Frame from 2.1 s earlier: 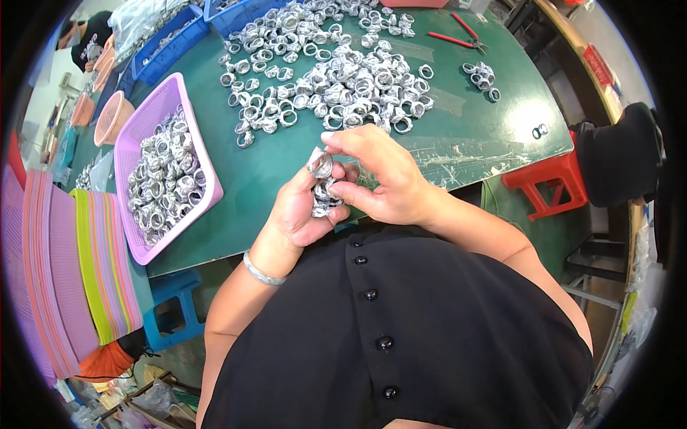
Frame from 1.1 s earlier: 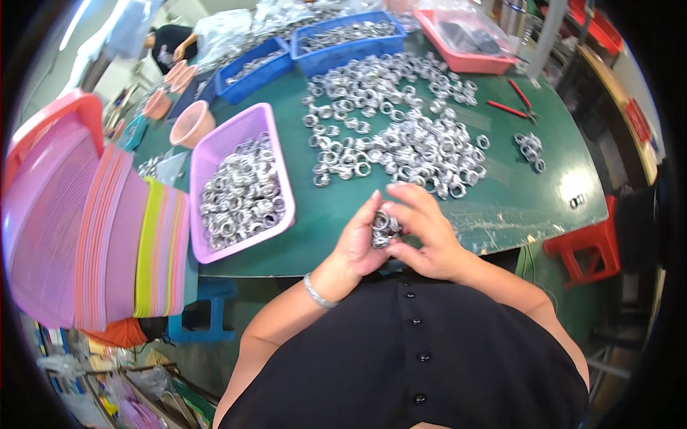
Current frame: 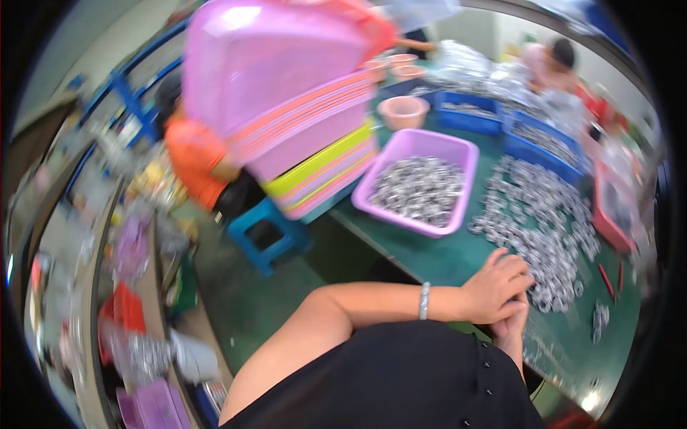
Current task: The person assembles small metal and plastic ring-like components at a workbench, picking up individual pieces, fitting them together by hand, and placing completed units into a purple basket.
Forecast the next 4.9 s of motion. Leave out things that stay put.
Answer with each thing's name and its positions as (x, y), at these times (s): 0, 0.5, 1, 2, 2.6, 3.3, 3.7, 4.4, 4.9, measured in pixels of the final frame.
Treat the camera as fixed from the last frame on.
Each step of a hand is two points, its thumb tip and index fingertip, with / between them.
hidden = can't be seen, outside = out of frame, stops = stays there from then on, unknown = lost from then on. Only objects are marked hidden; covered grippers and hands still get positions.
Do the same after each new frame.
handful of silver rings: (505, 290) (504, 279) (515, 271) (505, 286) (493, 292) (495, 299) (501, 306) (540, 322) (602, 304)
purple mesh basket with label: hidden (153, 416) (157, 416) (163, 418) (158, 402) (151, 379) (268, 301) (459, 258) (621, 323)
left hand: (517, 308)/(529, 280) (324, 302)/(320, 291) (179, 417)/(170, 419) (172, 406)/(176, 409) (163, 392)/(162, 396) (151, 374)/(141, 373) (216, 326)/(196, 325) (309, 395)/(310, 383) (499, 334)/(501, 332)
right hand: (519, 280)/(509, 267) (490, 275)/(494, 265) (501, 267)/(502, 260) (499, 281)/(501, 272) (480, 288)/(483, 280) (481, 293)/(483, 285) (489, 299)/(490, 291) (544, 310)/(543, 302) (592, 305)/(601, 290)

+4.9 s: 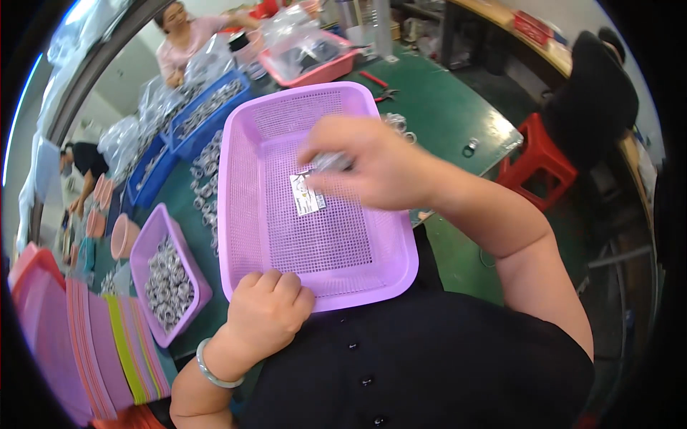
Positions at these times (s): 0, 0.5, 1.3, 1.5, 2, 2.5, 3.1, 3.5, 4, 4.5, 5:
handful of silver rings: (333, 163) (322, 180) (269, 139) (200, 178) (160, 219) (163, 221) (148, 263) (154, 303) (159, 299) stops
purple mesh basket with label: (313, 198) (314, 146) (264, 114) (195, 152) (159, 199) (160, 199) (143, 238) (143, 261) (149, 264) stops
heap of silver rings: (276, 201) (276, 201) (276, 201) (276, 201) (276, 201) (276, 201) (276, 201) (276, 201) (286, 189) (301, 200) (299, 203)
left hand: (296, 305)/(292, 307) (313, 244)/(307, 243) (106, 298)/(76, 220) (98, 332)/(65, 256) (187, 278)/(170, 258) (170, 232)/(161, 224) (92, 272)/(97, 260) (144, 310)/(146, 302) (204, 320)/(196, 306) (262, 250)/(246, 228) (271, 270)/(258, 248)
right hand: (320, 184)/(313, 160) (362, 231)/(360, 221) (326, 135)/(313, 130) (240, 170)/(232, 164) (187, 211)/(181, 206) (190, 215)/(183, 207) (169, 264)/(161, 260) (172, 295)/(158, 292) (250, 209)/(238, 182) (284, 243)/(266, 230) (279, 240)/(268, 235)

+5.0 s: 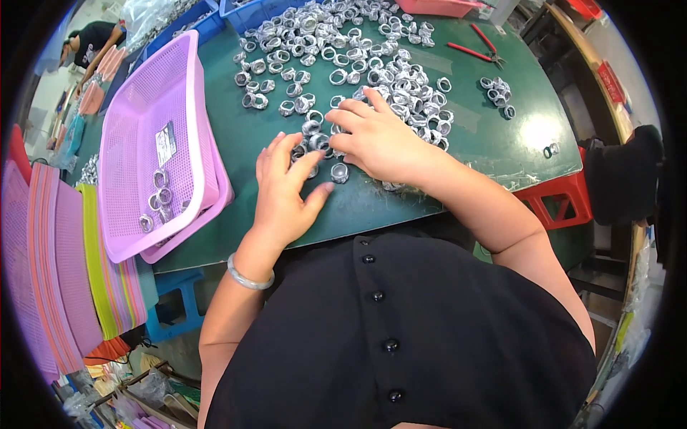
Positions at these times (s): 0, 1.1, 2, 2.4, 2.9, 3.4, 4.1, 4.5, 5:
silver metal ring: hidden (339, 174) (346, 176) (349, 177) (353, 178) (357, 180) stops
heap of silver rings: (395, 120) (397, 103) stops
left hand: (327, 187)/(321, 155) (341, 188)/(333, 171) (343, 173)/(343, 170) (344, 176)/(344, 169) (345, 178)/(348, 169) (352, 179)/(351, 168) (348, 175)/(355, 165) (348, 176)/(351, 167) (348, 173)/(359, 171)
right hand: (348, 153)/(336, 142) (347, 178)/(348, 165) (360, 176)/(349, 170) (362, 179)/(357, 174) (366, 182)/(358, 170) (371, 173)/(370, 168) (371, 173)/(365, 166) (369, 178)/(367, 175) (371, 179)/(367, 179)

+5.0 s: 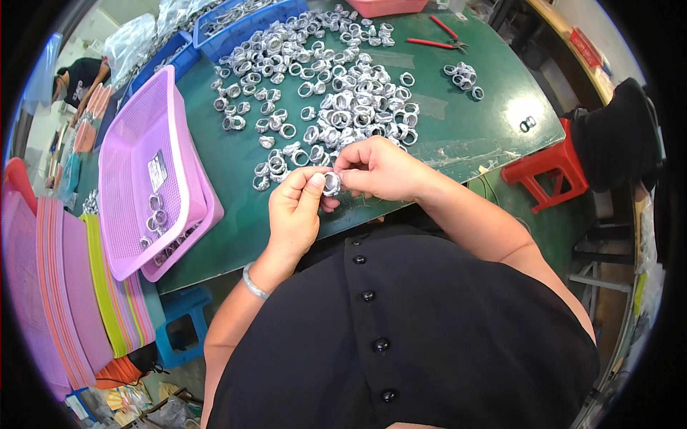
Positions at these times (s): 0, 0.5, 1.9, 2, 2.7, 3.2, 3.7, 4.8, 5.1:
silver metal ring: (331, 183) (332, 179) (320, 150) (316, 152) (308, 160) (309, 158) (310, 153) (306, 106) (329, 100)
left hand: (318, 176)/(329, 173) (322, 175)/(329, 170) (320, 165)/(306, 142) (319, 166)/(305, 144) (318, 170)/(298, 148) (317, 168)/(301, 142) (319, 165)/(306, 142) (282, 164)/(271, 150) (275, 161)/(263, 147)
right hand: (341, 179)/(338, 180) (341, 176)/(341, 181) (325, 150)/(335, 154) (320, 150)/(330, 155) (312, 150)/(311, 144) (315, 149)/(316, 145) (315, 143)/(311, 137) (306, 106)/(295, 104) (326, 106)/(306, 92)

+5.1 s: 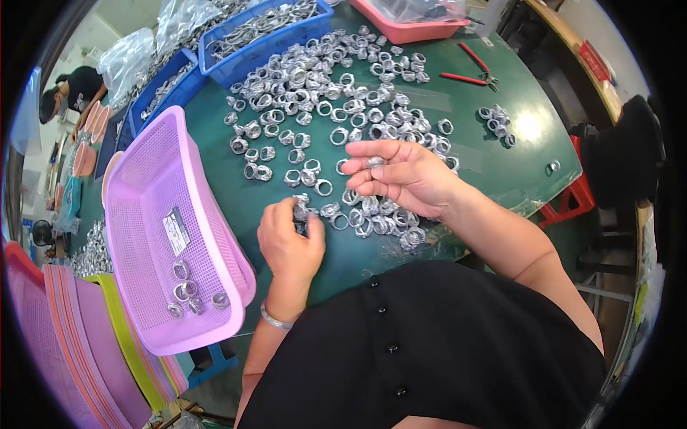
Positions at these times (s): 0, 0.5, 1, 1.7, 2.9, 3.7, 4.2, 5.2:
silver metal ring: (376, 163) (382, 193) (379, 227) (351, 228) hidden hidden (174, 414) (142, 388)
left hand: (310, 218)/(295, 202) (338, 220)/(332, 197) (374, 222)/(374, 212) (348, 224)/(357, 217) (161, 413)/(157, 410) (161, 423)/(158, 417) (161, 415)/(155, 407) (143, 400)/(137, 387)
right hand: (374, 171)/(349, 150) (390, 205)/(364, 178) (398, 246)/(369, 196) (433, 225)/(414, 208) (432, 247)/(439, 216) (437, 249)/(452, 218) (424, 237)/(437, 206) (426, 213)/(434, 187)

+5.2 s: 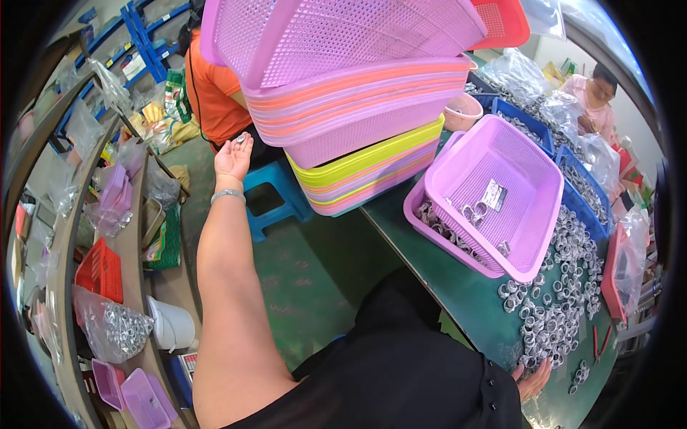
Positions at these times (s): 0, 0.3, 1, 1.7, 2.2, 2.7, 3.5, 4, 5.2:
silver metal ring: (240, 139) (252, 128) hidden hidden (273, 206) (477, 327) (584, 378) hidden hidden
left hand: (225, 139)/(240, 132) (247, 122)/(253, 117) (247, 113)/(261, 108) (231, 124)/(238, 118) (276, 214)/(280, 209) (520, 383)/(534, 385) (486, 325)/(496, 317) (492, 335)/(505, 327) (527, 311)/(525, 325)
right hand: (525, 365)/(548, 358) (526, 366)/(548, 360) (525, 369)/(546, 361) (517, 369)/(541, 361) (516, 360)/(538, 353) (534, 384)/(537, 367) (587, 376)/(587, 374) (565, 345)/(575, 331) (527, 339)/(540, 325)

